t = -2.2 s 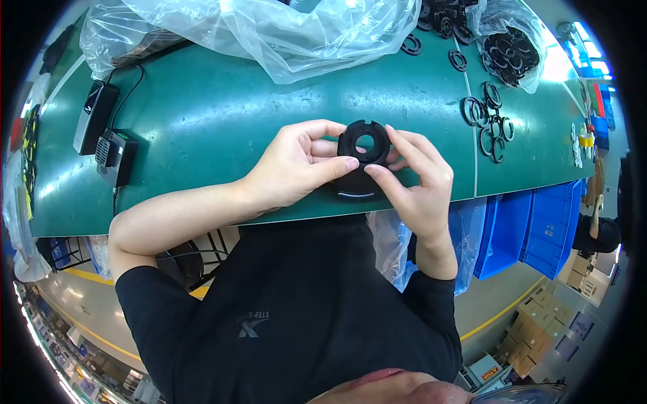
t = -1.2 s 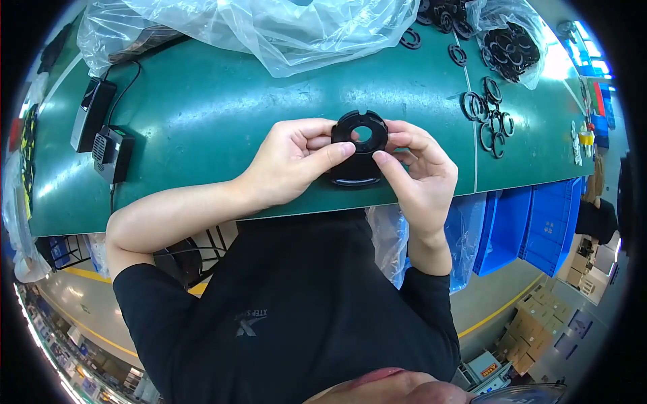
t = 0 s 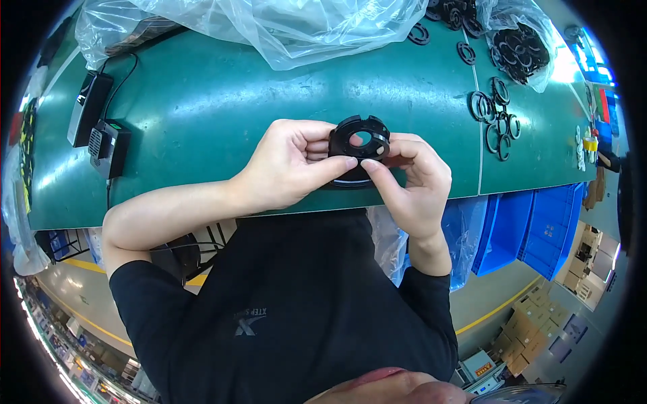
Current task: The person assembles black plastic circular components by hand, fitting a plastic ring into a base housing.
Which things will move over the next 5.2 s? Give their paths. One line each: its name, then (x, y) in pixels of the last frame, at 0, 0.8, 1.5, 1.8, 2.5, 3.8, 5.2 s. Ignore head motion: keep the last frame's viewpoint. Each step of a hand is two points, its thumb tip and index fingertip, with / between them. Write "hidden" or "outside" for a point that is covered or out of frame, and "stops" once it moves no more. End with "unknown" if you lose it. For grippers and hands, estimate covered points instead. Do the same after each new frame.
black plastic base housing: (355, 160) (359, 168) (359, 165) (356, 164) (353, 165) (349, 184) (351, 190)
black plastic split ring: (361, 140) (364, 159) (363, 153) (361, 151) (357, 148) (344, 153) hidden
right hand: (367, 161)/(383, 149) (366, 178)/(374, 167) (370, 170)/(387, 162) (368, 166)/(379, 143) (365, 165)/(372, 144) (366, 162)/(363, 149) (363, 161)/(361, 154)

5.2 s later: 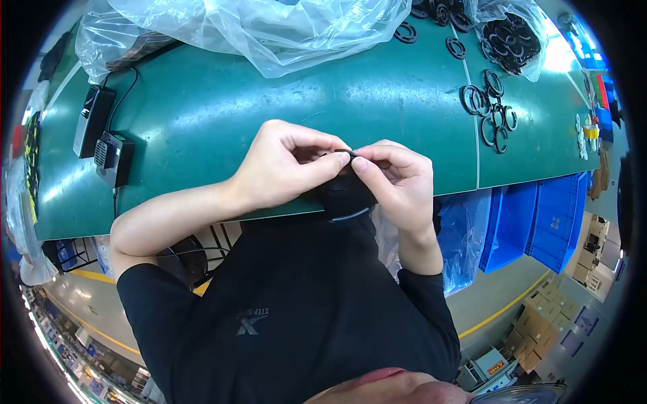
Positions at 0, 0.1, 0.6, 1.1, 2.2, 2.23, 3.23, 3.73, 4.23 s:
black plastic base housing: (347, 189) (348, 187) (347, 190) (366, 173) (366, 162) (365, 164) (430, 229) hidden hidden
left hand: (341, 152)/(348, 150) (337, 155)/(342, 154) (337, 161)/(343, 155) (344, 150)/(359, 133) (346, 156)/(361, 146) (346, 154)/(361, 149) (329, 164)/(341, 147) (325, 159)/(339, 138) (346, 212)/(366, 198)
right hand: (357, 161)/(355, 154) (357, 161)/(355, 154) (356, 163)/(355, 159) (376, 138)/(367, 139) (380, 134)/(373, 112) (380, 133)/(373, 114) (436, 228)/(434, 225) (421, 233)/(419, 234) (458, 226)/(454, 212)

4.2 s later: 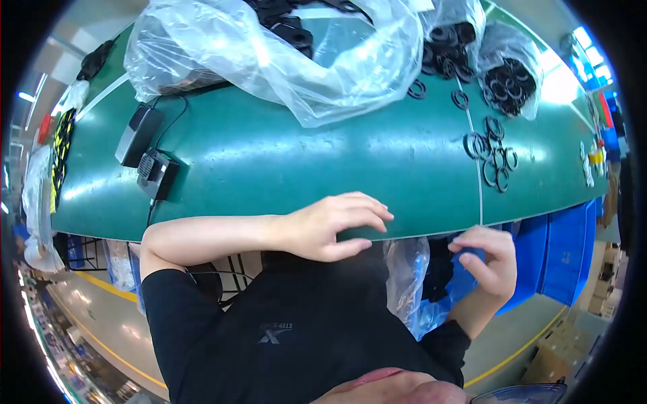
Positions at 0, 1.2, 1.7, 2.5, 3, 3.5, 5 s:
black plastic base housing: hidden (359, 61) (367, 186) (363, 166) (363, 179) (364, 188) (364, 186)
black notched flat ring: (416, 89) (416, 89) (416, 89) (394, 132) (364, 156) (365, 170) (365, 167)
black plastic split ring: (473, 145) (473, 145) (473, 145) (473, 145) (473, 145) (474, 141) (397, 156)
left hand: (364, 242)/(381, 230) (352, 173)/(369, 132) (363, 181)/(373, 165) (351, 144)/(368, 147) (361, 160)/(374, 157) (357, 174)/(368, 167) (354, 164)/(365, 161)
right hand: (462, 254)/(458, 242) (374, 60)/(368, 42) (395, 181)/(387, 174) (408, 146)/(410, 137) (380, 176)/(380, 158) (454, 139)/(462, 134) (397, 169)/(405, 132)

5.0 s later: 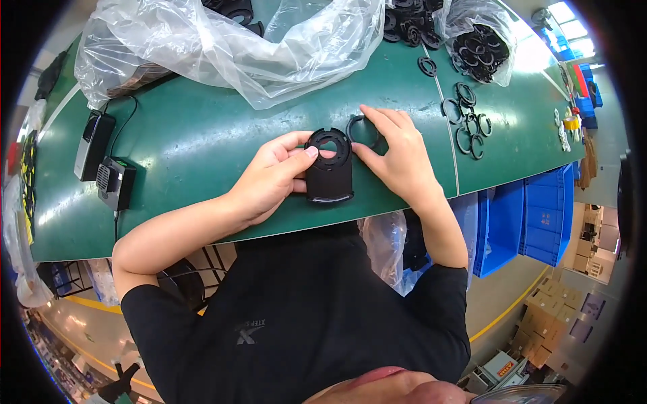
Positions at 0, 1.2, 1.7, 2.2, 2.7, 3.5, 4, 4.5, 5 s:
black plastic base housing: (330, 168) (332, 167) (331, 182) (330, 185) (333, 176) (329, 166) (333, 172) stops
black notched flat ring: (329, 147) (326, 147) (329, 161) (330, 164) (332, 156) (324, 144) (330, 151) stops
black plastic split ring: (363, 133) (323, 146) (332, 160) (333, 166) (333, 158) (323, 143) (331, 151) (337, 160) (333, 158)
left hand: (316, 146)/(328, 141) (321, 152)/(338, 141) (329, 163)/(342, 156) (326, 162)/(338, 161) (323, 150)/(336, 155) (323, 150)/(332, 145) (328, 170)/(338, 150) (329, 180)/(340, 157) (327, 179)/(337, 156)
right hand: (364, 146)/(370, 107) (338, 168)/(341, 128) (337, 153)/(336, 140) (337, 151)/(333, 145) (336, 139)/(334, 131) (340, 158)/(344, 123) (345, 164)/(357, 137) (352, 177)/(362, 166) (346, 177)/(358, 163)

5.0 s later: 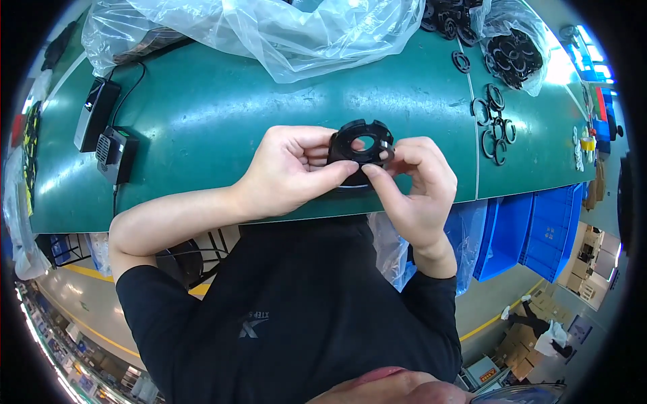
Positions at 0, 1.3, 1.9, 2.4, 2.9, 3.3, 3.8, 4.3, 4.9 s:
black plastic base housing: (357, 161) (348, 178) (347, 181) (345, 182) (346, 186) (343, 189) (351, 183) (346, 189) (369, 172)
black notched flat ring: (362, 142) (349, 151) (347, 152) (343, 148) (344, 154) (341, 154) (352, 156) (358, 154) (366, 152)
black plastic split ring: (364, 146) (350, 151) (348, 152) (344, 148) (345, 154) (342, 154) (353, 156) hidden hidden
left hand: (351, 166)/(364, 143) (349, 158)/(359, 145) (346, 158)/(355, 147) (343, 152)/(351, 143) (345, 158)/(353, 147) (341, 158)/(348, 149) (350, 161)/(360, 147) (344, 159)/(349, 150) (351, 145)/(364, 141)
right hand: (370, 166)/(386, 154) (369, 160)/(374, 157) (363, 159)/(368, 152) (358, 156)/(357, 145) (361, 159)/(367, 155) (357, 160)/(355, 152) (366, 161)/(364, 151) (356, 162)/(357, 157) (382, 137)/(375, 139)

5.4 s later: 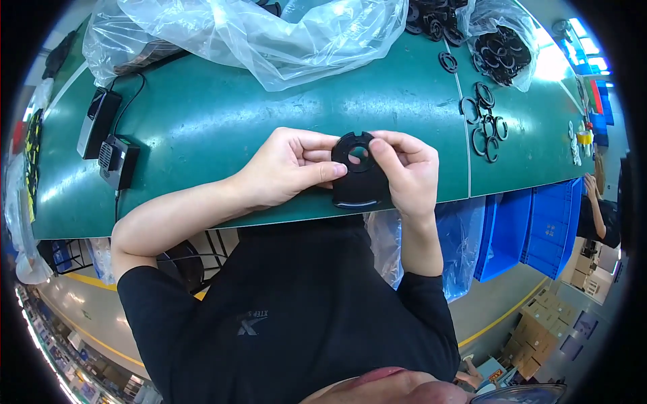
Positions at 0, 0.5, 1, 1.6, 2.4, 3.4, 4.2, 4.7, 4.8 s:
black plastic base housing: (359, 173) (362, 191) (359, 179) (358, 166) (355, 186) hidden hidden hidden hidden
black notched flat ring: (357, 155) (364, 176) (362, 162) (360, 147) (352, 167) hidden hidden hidden hidden
left hand: (345, 165)/(359, 149) (347, 182)/(362, 161) (345, 174)/(360, 151) (344, 164)/(356, 139) (340, 153)/(353, 165) (328, 156)/(342, 144) (352, 185)/(365, 179) (352, 193)/(363, 191) (352, 193)/(363, 191)
right hand: (371, 141)/(365, 137) (385, 133)/(391, 116) (375, 154)/(380, 128) (364, 157)/(366, 132) (374, 169)/(367, 148) (414, 258)/(414, 260) (350, 27)/(346, 15) (279, 19)/(286, 3) (277, 10)/outside

